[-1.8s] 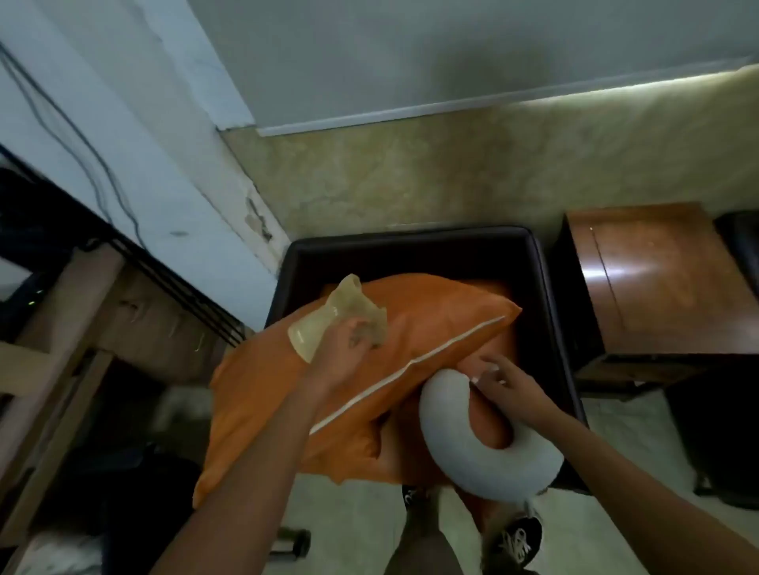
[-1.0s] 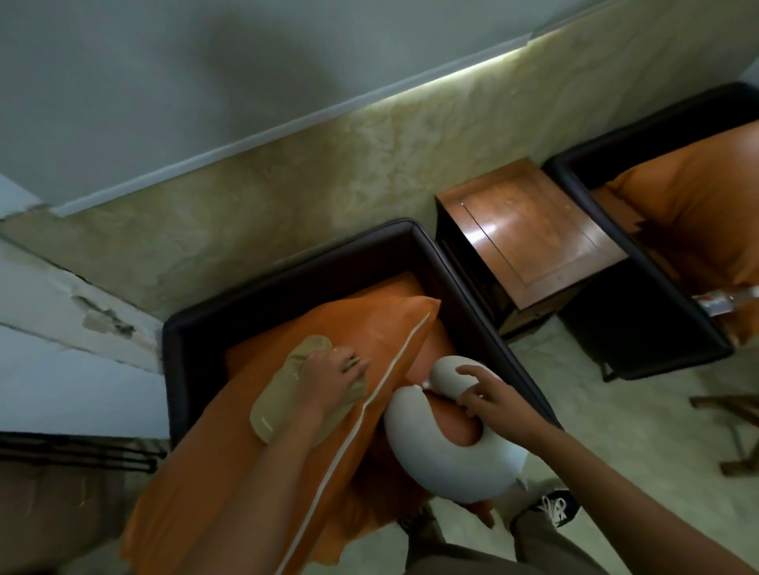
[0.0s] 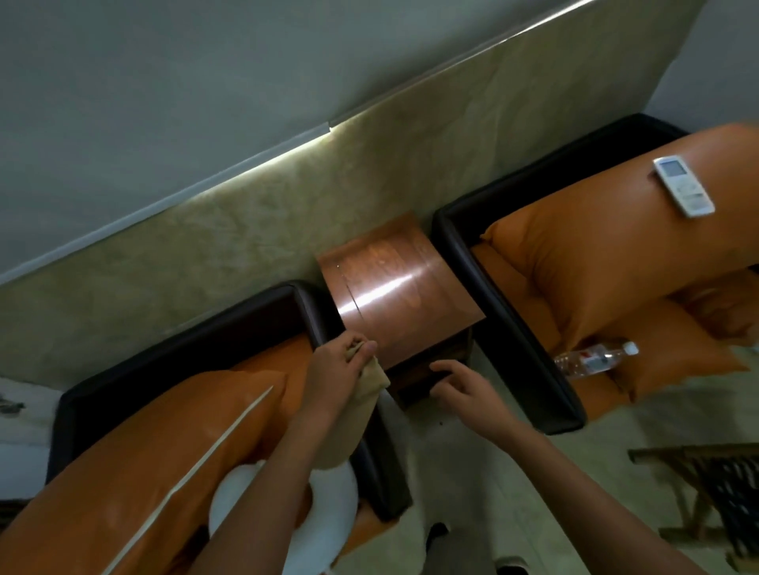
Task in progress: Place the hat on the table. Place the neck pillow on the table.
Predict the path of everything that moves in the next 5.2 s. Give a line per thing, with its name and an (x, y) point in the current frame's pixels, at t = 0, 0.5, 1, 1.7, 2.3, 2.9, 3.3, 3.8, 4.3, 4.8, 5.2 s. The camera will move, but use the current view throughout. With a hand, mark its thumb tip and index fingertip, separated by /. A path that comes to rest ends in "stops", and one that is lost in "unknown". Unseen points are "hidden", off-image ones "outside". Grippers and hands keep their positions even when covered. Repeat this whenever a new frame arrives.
beige baseball cap: (353, 409) (392, 302) (386, 260) (372, 261) (369, 265) (364, 265) (352, 251) (347, 249) stops
left hand: (374, 345)/(372, 351) (389, 262)/(386, 262) (359, 261)/(350, 271) (354, 264)/(332, 262) (352, 251)/(344, 262) (340, 253)/(340, 259) (346, 259)/(321, 255) (359, 271)/(335, 263) (364, 343)/(354, 345) (333, 495)/(326, 488) outside
right hand: (433, 386)/(429, 365) (408, 283)/(402, 277) (399, 243)/(392, 236) (386, 248)/(386, 227) (373, 239)/(371, 240) (368, 247)/(367, 245) (364, 251)/(363, 228) (360, 262)/(355, 243) (398, 305)/(389, 292) (371, 424)/(357, 410) (324, 516)/(315, 492)

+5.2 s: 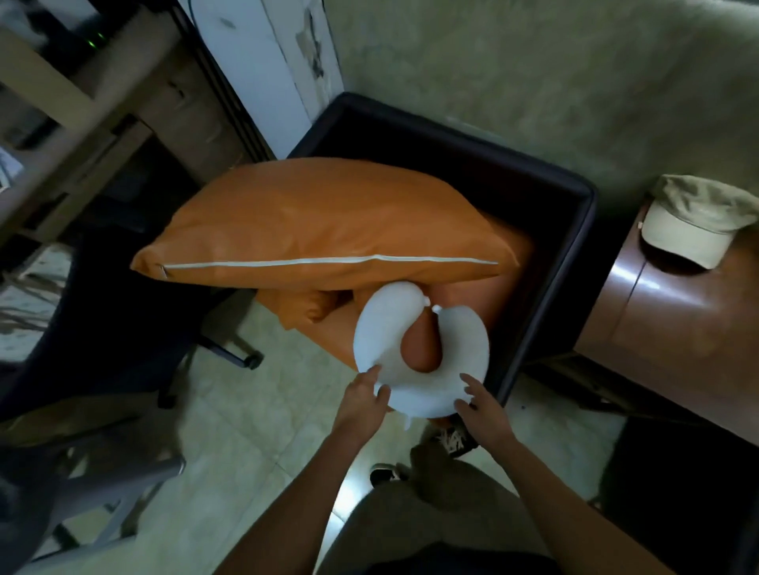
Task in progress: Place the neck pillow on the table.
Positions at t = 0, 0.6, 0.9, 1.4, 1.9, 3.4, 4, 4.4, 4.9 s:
grey U-shaped neck pillow: (420, 370) (411, 367) (407, 365) (407, 379) (512, 418) (735, 311) (730, 314) (746, 314) (746, 303)
left hand: (384, 387)/(379, 366) (395, 350)/(383, 308) (400, 345)/(382, 295) (388, 356)/(381, 302) (510, 396)/(503, 324) outside (751, 279)/(754, 222) outside (681, 354)/(670, 312)
right hand: (459, 403)/(462, 377) (445, 381)/(469, 365) (431, 364)/(467, 355) (438, 382)/(478, 368) (564, 449)/(614, 432) outside outside outside outside

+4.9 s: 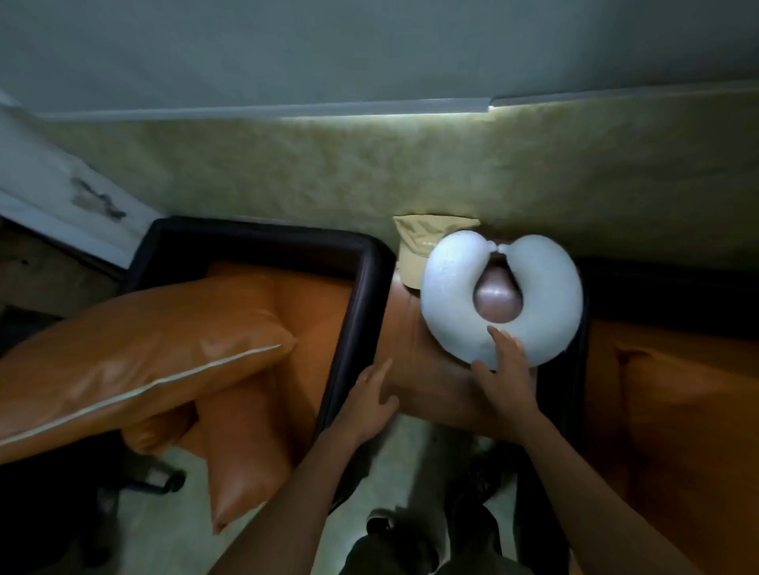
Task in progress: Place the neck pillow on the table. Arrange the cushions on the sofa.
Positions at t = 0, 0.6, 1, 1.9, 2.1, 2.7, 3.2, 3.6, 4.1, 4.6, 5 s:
large orange zippered cushion: (140, 362) (140, 362) (140, 362) (143, 344) (142, 316) (166, 292) (169, 288) (171, 283) (237, 256) (259, 272) (266, 276)
left hand: (396, 397)/(388, 357) (262, 545)/(255, 518) (123, 554)/(120, 515) (39, 396)/outside (43, 338)/(19, 313) (34, 284)/(24, 269) (21, 283)/outside (20, 266)/outside (91, 219)/(70, 192) (149, 232)/(133, 212) (194, 259)/(195, 235)
right hand: (474, 362)/(489, 333) (290, 476)/(286, 436) (179, 513)/(178, 467) (148, 387)/(165, 353) unknown

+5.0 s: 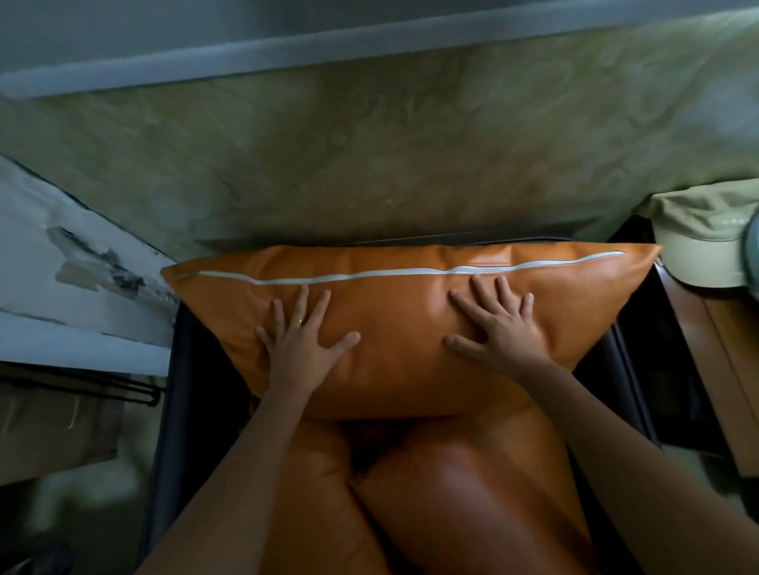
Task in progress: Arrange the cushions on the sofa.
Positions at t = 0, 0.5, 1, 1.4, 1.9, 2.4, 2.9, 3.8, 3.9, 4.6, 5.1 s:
large orange zippered cushion: (409, 326) (406, 324) (392, 305) stops
small orange cushion: (323, 498) (323, 498) (323, 498) (315, 557) (308, 551) outside (252, 566) (234, 549) (236, 546) (239, 505) (237, 503)
left hand: (357, 332)/(324, 291) (343, 325)/(313, 291) (329, 433)/(299, 392) (291, 552)/(242, 532) (269, 556)/(244, 536) outside/(218, 573) outside/(186, 567) outside/(183, 574) outside/(176, 573) (250, 560)/(200, 513) (250, 558)/(206, 517)
right hand: (448, 337)/(454, 288) (421, 327)/(425, 286) (418, 371)/(424, 332) (328, 495)/(327, 443) (293, 555)/(303, 499) outside/(301, 520) outside/(300, 523) (246, 547)/(293, 483) (252, 543)/(295, 484) (256, 521)/(287, 460) (269, 527)/(292, 466)

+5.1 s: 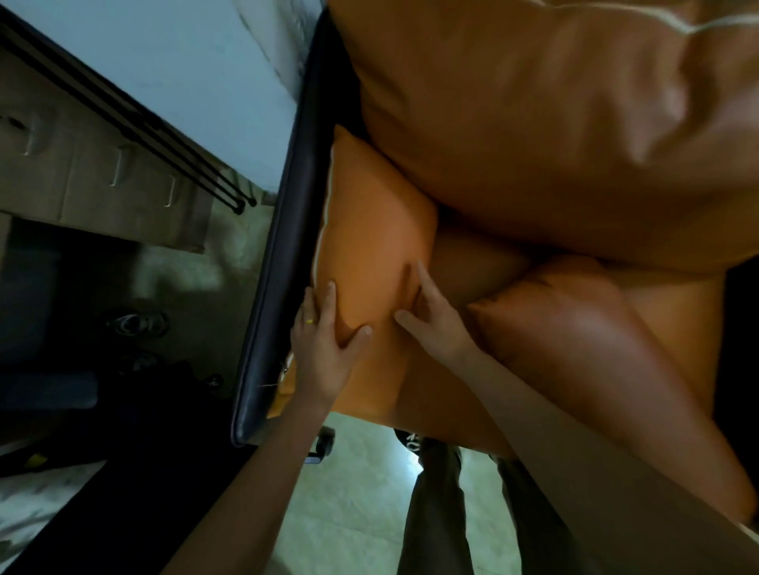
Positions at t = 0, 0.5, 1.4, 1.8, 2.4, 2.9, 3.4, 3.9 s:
small orange cushion: (365, 273) (370, 255) stops
small reddish-orange cushion: (605, 379) (605, 379) (662, 406) (732, 423) (738, 424) (743, 385) (754, 373) (754, 373)
left hand: (373, 327)/(328, 280) (540, 347)/(510, 288) (680, 340)/(709, 267) outside outside outside outside (620, 50)/(623, 17)
right hand: (393, 307)/(421, 259) (641, 395)/(670, 351) outside outside outside outside outside (675, 46)/outside

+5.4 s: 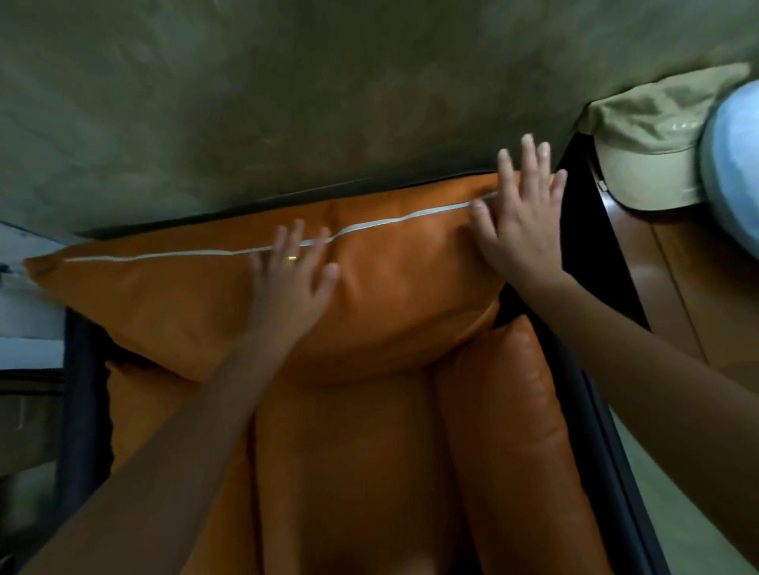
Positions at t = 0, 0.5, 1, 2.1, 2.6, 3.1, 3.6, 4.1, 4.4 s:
left hand: (329, 265)/(321, 232) (283, 283)/(275, 250) (98, 269)/(92, 255) (284, 364)/(278, 330) (269, 388)/(253, 357) (285, 507)/(276, 465) outside outside outside
right hand: (479, 205)/(505, 161) (356, 263)/(371, 225) (147, 298)/(148, 261) (318, 369)/(322, 330) (348, 385)/(362, 348) (336, 442)/(337, 391) (183, 564)/(148, 529) (137, 543)/(118, 519) (119, 464)/(116, 426)

